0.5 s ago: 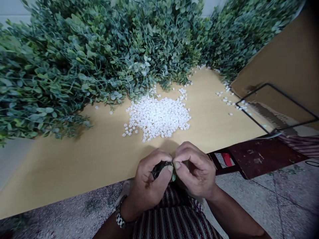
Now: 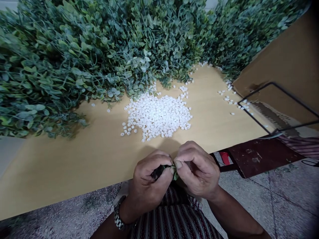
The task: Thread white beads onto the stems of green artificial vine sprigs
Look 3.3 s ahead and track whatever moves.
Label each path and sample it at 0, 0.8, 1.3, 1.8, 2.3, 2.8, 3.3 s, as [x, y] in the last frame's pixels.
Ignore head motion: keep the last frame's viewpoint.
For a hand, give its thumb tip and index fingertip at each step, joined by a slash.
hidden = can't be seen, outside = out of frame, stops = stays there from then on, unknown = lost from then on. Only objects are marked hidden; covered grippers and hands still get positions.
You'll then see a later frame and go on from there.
green artificial vine sprig: [172, 171] [167, 176] [165, 175] [170, 175] [173, 175] [172, 174] [171, 173]
small white bead: hidden hidden [171, 138] [177, 164] [176, 166] [174, 166] [170, 166]
left hand: [173, 168]/[178, 172] [169, 165]/[169, 169] [163, 164]/[168, 168] [170, 164]/[174, 169] [168, 165]/[173, 172] [167, 166]/[174, 173] [166, 166]/[172, 171]
right hand: [178, 162]/[177, 167] [171, 137]/[169, 139] [175, 139]/[172, 141] [176, 162]/[177, 163] [177, 163]/[177, 165] [174, 164]/[175, 166] [170, 165]/[173, 167]

